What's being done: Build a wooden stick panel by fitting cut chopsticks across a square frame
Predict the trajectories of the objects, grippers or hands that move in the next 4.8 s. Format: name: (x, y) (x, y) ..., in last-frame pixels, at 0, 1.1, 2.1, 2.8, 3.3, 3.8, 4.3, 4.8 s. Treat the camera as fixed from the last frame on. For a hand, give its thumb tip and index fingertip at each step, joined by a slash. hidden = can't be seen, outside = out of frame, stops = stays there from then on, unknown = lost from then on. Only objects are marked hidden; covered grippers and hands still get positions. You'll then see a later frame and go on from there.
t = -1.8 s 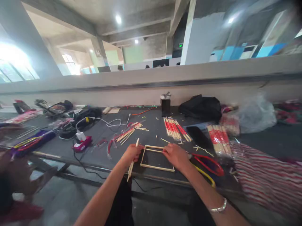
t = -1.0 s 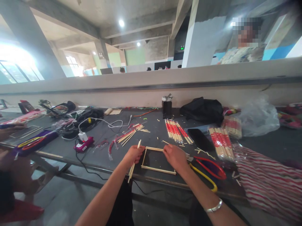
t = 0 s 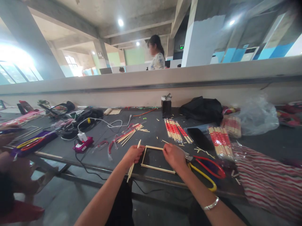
bunch of cut chopsticks: (134, 161) (138, 185) (130, 177) (128, 176) (146, 169) (133, 161) (130, 163) (131, 163)
cut wooden chopstick: hidden (147, 198) (155, 164) (155, 167) stops
cut wooden chopstick: hidden hidden hidden hidden (152, 180) (158, 154) (153, 161) (153, 164)
left hand: (147, 147)/(146, 148) (137, 162)/(141, 157) (137, 159)/(138, 157) (134, 157)/(136, 156) (144, 148)/(150, 146) (135, 143)/(140, 143) (141, 156)/(140, 161) (141, 159)/(142, 162)
right hand: (165, 149)/(165, 151) (141, 193)/(145, 197) (163, 164)/(163, 168) (162, 164)/(161, 165) (150, 179)/(152, 182) (164, 157)/(164, 161) (159, 162)/(159, 164) (160, 164)/(158, 165)

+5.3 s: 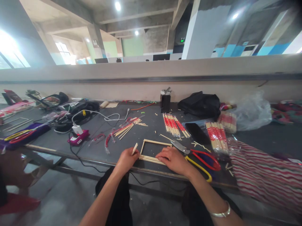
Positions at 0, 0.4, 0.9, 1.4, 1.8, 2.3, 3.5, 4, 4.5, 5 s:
bunch of cut chopsticks: (130, 157) (126, 160) (132, 164) (130, 170) (129, 171) (129, 171) (130, 171) (129, 172) (129, 172) (133, 177)
left hand: (139, 154)/(139, 157) (136, 148)/(136, 152) (134, 146)/(138, 145) (141, 157)/(140, 155) (141, 157)/(140, 155) (141, 158)/(141, 156) (141, 158)/(141, 156) (141, 158)/(141, 156) (141, 159)/(141, 156) (137, 160)/(142, 156)
right hand: (159, 158)/(156, 159) (166, 147)/(161, 146) (157, 164)/(154, 168) (176, 173)/(175, 163) (176, 169)/(174, 161) (175, 169)/(173, 161) (175, 170)/(172, 161) (175, 170)/(172, 161) (174, 170)/(172, 162) (172, 174)/(168, 166)

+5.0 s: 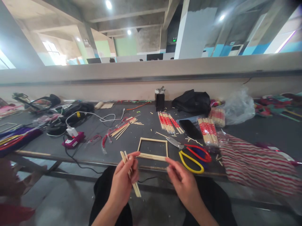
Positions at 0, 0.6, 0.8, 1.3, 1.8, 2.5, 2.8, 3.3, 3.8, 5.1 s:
bunch of cut chopsticks: (131, 174) (144, 184) (125, 162) (125, 156) (126, 157) (126, 157) (126, 157) (126, 157) (122, 154) hidden
cut wooden chopstick: hidden (153, 172) (159, 146) (153, 148) (152, 151) (152, 153) stops
left hand: (133, 157)/(139, 153) (143, 164)/(150, 157) (132, 146)/(135, 145) (133, 144)/(134, 145) (134, 145)/(135, 145) (134, 145)/(135, 145) (135, 146)/(136, 145) (134, 145)/(135, 145) (128, 140)/(130, 140) (135, 144)/(138, 143)
right hand: (167, 168)/(164, 161) (160, 183)/(161, 185) (168, 151)/(168, 155) (160, 148)/(160, 151) (159, 151)/(158, 154) (159, 152)/(159, 156) (159, 153)/(156, 156) (159, 153)/(155, 156) (160, 145)/(156, 146) (161, 150)/(159, 149)

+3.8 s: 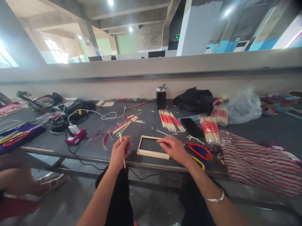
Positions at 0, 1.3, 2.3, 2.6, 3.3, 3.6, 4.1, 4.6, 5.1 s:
cut wooden chopstick: hidden (152, 146) (153, 143) (153, 140) stops
left hand: (129, 137)/(131, 137) (137, 142)/(139, 140) (136, 142)/(139, 143) (138, 139)/(140, 140) (139, 138)/(141, 139) (139, 139)/(141, 139) (139, 139)/(141, 138) (138, 139)/(141, 138) (137, 143)/(139, 144)
right hand: (161, 143)/(157, 143) (162, 147)/(161, 146) (164, 143)/(164, 147) (164, 140)/(164, 143) (173, 143)/(172, 145) (172, 142)/(170, 145) stops

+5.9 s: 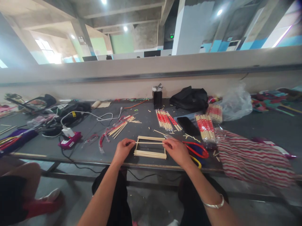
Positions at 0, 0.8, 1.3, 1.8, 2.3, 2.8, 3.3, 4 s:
left hand: (134, 142)/(135, 143) (136, 142)/(138, 143) (135, 143)/(137, 145) (135, 143)/(138, 142) (134, 142)/(138, 141) (136, 142)/(139, 140) (119, 132)/(119, 131) (116, 137)/(118, 134)
right hand: (165, 144)/(163, 145) (167, 145)/(166, 147) (169, 145)/(169, 151) (168, 145)/(168, 150) (168, 144)/(168, 149) (167, 144)/(168, 149) (169, 141)/(167, 143) (170, 141)/(166, 140)

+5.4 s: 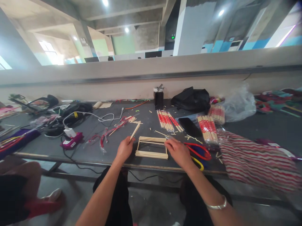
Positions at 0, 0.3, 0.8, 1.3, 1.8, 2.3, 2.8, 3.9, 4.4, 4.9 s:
bunch of cut chopsticks: (133, 135) (135, 138) (137, 139) (137, 138) (136, 137) (136, 138) (137, 137) (138, 137) stops
left hand: (133, 139)/(134, 141) (135, 141)/(136, 145) (136, 142)/(137, 146) (137, 141)/(139, 144) (136, 141)/(138, 143) (136, 141)/(138, 143) (137, 141)/(138, 144) stops

